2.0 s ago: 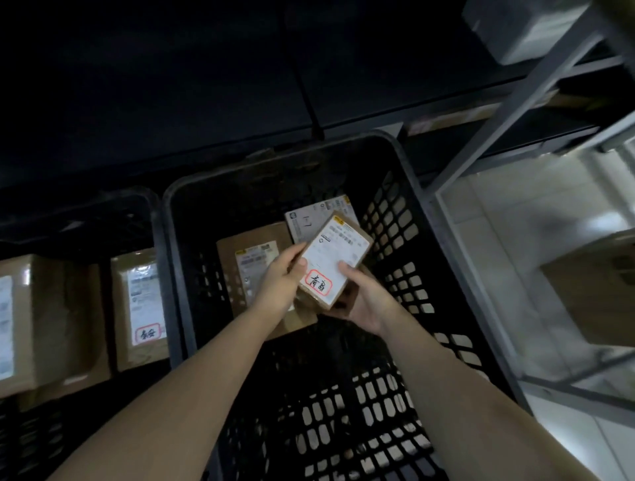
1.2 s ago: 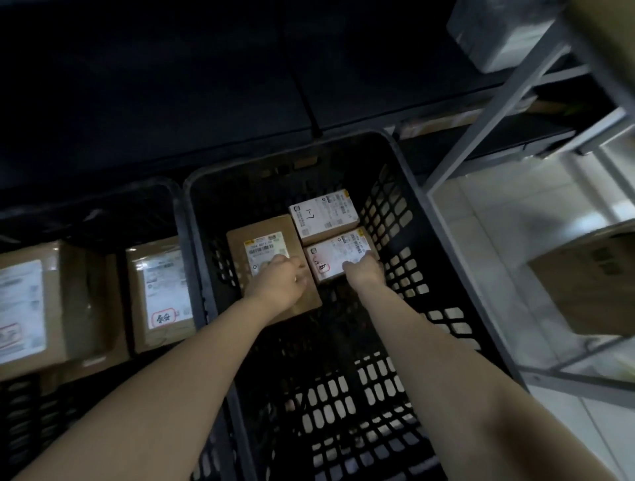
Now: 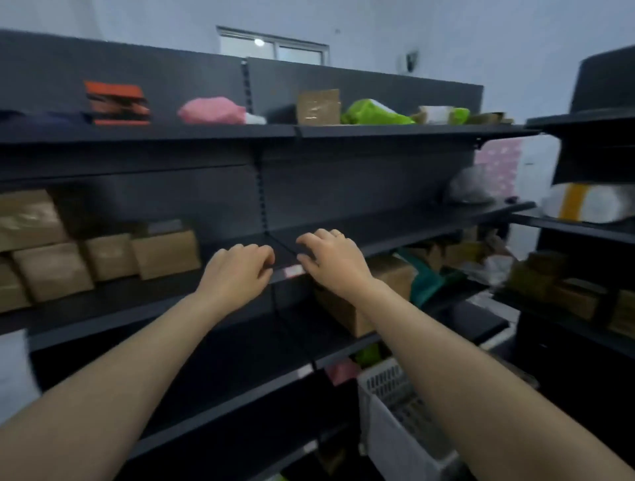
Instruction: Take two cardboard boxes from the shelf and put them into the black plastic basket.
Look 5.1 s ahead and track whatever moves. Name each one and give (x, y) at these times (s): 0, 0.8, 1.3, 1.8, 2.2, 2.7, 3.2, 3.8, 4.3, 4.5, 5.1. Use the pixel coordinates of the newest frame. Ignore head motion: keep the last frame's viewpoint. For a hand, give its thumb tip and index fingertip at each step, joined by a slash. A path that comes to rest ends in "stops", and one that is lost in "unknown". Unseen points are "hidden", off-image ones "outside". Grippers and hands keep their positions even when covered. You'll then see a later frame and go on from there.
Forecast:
cardboard box with 1-6 on its white label: (166, 252) (166, 252) (175, 246) (163, 219) (154, 224) (194, 227) (272, 239) (282, 235) (454, 319) (583, 387) outside
cardboard box with black scribble on its label: (28, 218) (28, 218) (28, 218) (28, 218) (24, 221) (110, 212) (202, 249) (218, 241) (372, 297) (472, 346) outside
left hand: (273, 262)/(273, 260) (132, 242)/(136, 222) (154, 234)/(140, 225) (125, 207)/(115, 185) (52, 234)/(52, 181) (124, 254)/(136, 202) (227, 249)/(218, 220) (206, 237)/(193, 242) (351, 279)/(348, 281) (450, 326)/(442, 330) outside
right hand: (299, 251)/(297, 234) (169, 227)/(173, 218) (173, 227)/(177, 237) (169, 201)/(168, 216) (159, 205)/(162, 222) (199, 210)/(202, 221) (279, 219)/(280, 229) (294, 227)/(296, 232) (480, 321)/(472, 332) (625, 392)/(610, 406) outside

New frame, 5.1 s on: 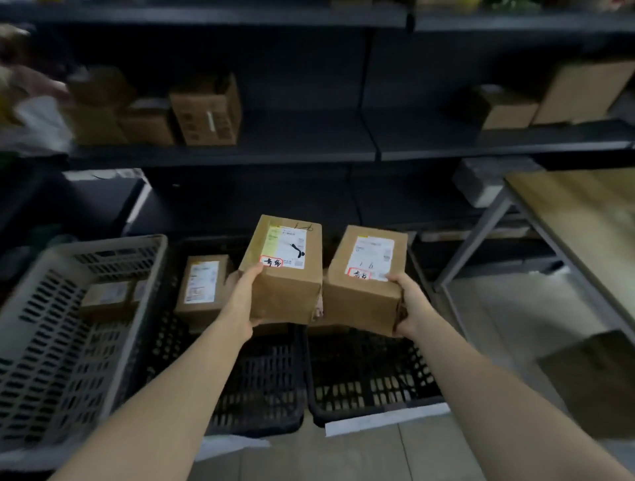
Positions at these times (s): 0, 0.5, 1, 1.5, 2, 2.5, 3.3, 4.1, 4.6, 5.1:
cardboard box with 1-6 on its white label: (365, 279) (356, 347) (344, 352) (348, 344) (344, 344) (349, 349) (359, 364) (358, 367) (358, 369) (358, 360)
cardboard box with black scribble on its label: (285, 268) (320, 275) (330, 278) (365, 279) (387, 322) (381, 292) (381, 283) (381, 291) (380, 288) (381, 278)
left hand: (264, 264)/(255, 271) (299, 268)/(295, 267) (309, 271)/(307, 269) (349, 285)/(337, 276) (358, 352)/(350, 326) (347, 370)/(348, 326) (357, 392)/(354, 339) (372, 361)/(367, 324) (377, 364)/(367, 327) (392, 373)/(378, 330)
right hand: (381, 273)/(385, 279) (353, 355)/(358, 363) (357, 354)/(379, 355) (377, 295)/(371, 306) (392, 328)/(415, 318) (386, 306)/(412, 290) (381, 300)/(402, 276) (380, 312)/(399, 286) (378, 303)/(396, 279) (383, 297)/(400, 271)

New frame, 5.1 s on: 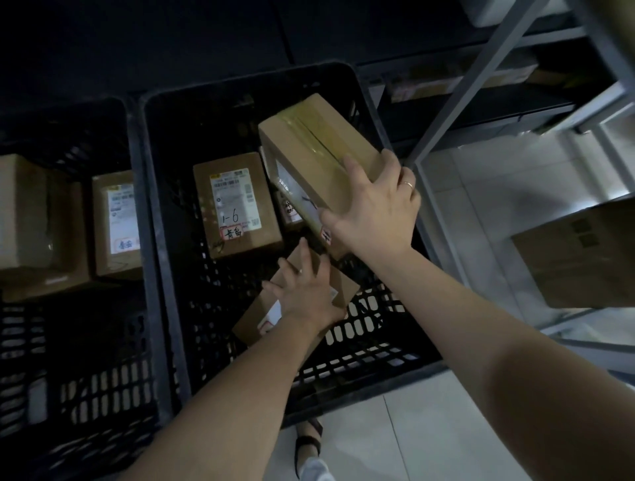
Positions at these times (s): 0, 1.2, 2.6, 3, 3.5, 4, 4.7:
cardboard box with 1-6 on its white label: (295, 303) (303, 305) (288, 301) (293, 302) (315, 298) (256, 304) (258, 309)
cardboard box with black scribble on its label: (319, 169) (339, 174) (223, 166) stops
left hand: (346, 313)/(325, 251) (288, 278)/(274, 282) (225, 234)/(201, 188) (284, 281)/(271, 256) (300, 308)/(279, 289) (268, 309)/(247, 279) (233, 236)/(185, 216)
right hand: (322, 206)/(352, 152) (333, 197)/(372, 152) (258, 190)/(267, 179) (326, 281)/(351, 284) (329, 277)/(346, 276) (277, 292)/(285, 281) (253, 194)/(267, 197)

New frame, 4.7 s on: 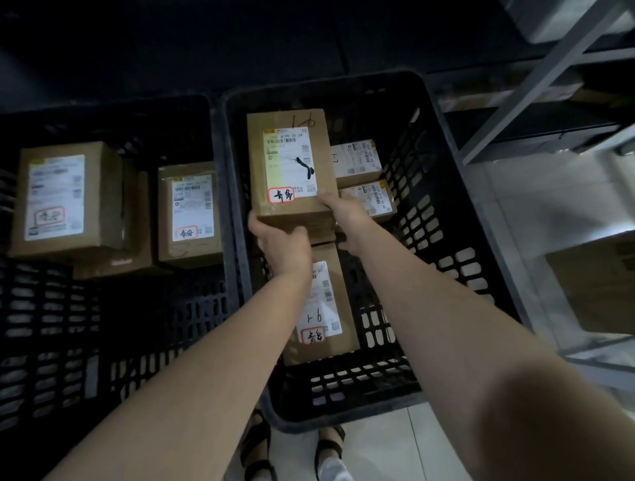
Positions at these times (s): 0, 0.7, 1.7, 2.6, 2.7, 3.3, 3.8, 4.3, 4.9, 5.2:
cardboard box with black scribble on its label: (292, 166) (389, 272) stops
left hand: (299, 231)/(254, 209) (384, 296)/(347, 260) (262, 307)/(261, 286) unknown
right hand: (317, 192)/(325, 196) (438, 285)/(438, 287) (307, 291)/(309, 253) unknown

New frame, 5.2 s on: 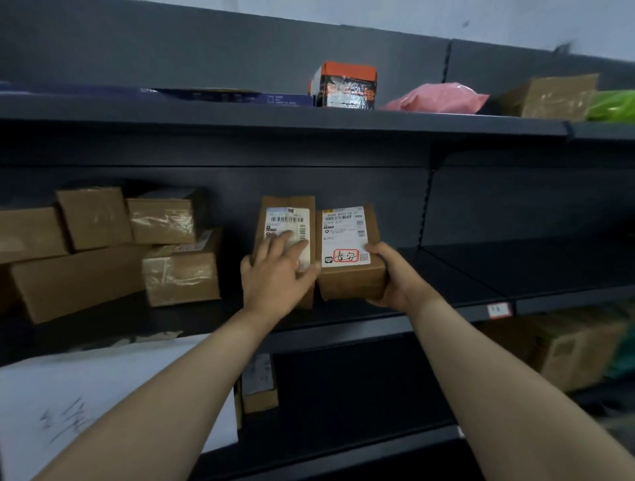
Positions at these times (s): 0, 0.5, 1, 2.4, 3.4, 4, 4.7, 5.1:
long taped cardboard box with barcode label: (286, 248) (312, 237) outside outside outside stops
small cardboard box with red-stamped label: (349, 252) (380, 262) outside outside outside stops
left hand: (314, 262)/(304, 233) (291, 245)/(294, 236) outside/(621, 303) outside outside (454, 320)/(451, 308) (161, 245)/(171, 217) (166, 214)/(162, 182)
right hand: (362, 248)/(362, 249) (394, 263)/(388, 263) outside outside outside (482, 339)/(473, 315) (191, 228)/(193, 208) (176, 177)/(188, 202)

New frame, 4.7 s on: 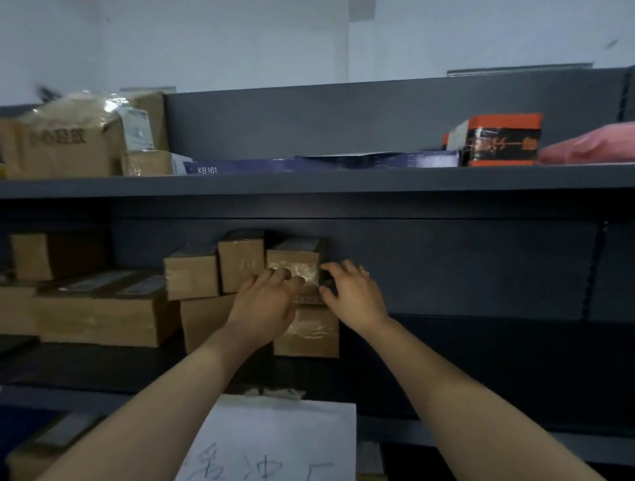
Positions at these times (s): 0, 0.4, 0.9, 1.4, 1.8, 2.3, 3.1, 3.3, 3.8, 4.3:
small taped cardboard box with white label: (296, 264) (300, 264) (301, 255) (380, 285) (417, 318) outside hidden hidden hidden hidden
taped cardboard box with yellowish label: (309, 332) (309, 332) (309, 332) (308, 316) (342, 308) outside hidden hidden hidden hidden
left hand: (295, 301)/(305, 273) (296, 266)/(295, 235) (284, 279)/(285, 249) (306, 300)/(286, 291) (325, 293)/(317, 283) outside unknown
right hand: (321, 284)/(323, 263) (308, 232)/(312, 253) (311, 244)/(309, 250) (395, 273)/(392, 278) (440, 314)/(427, 315) unknown

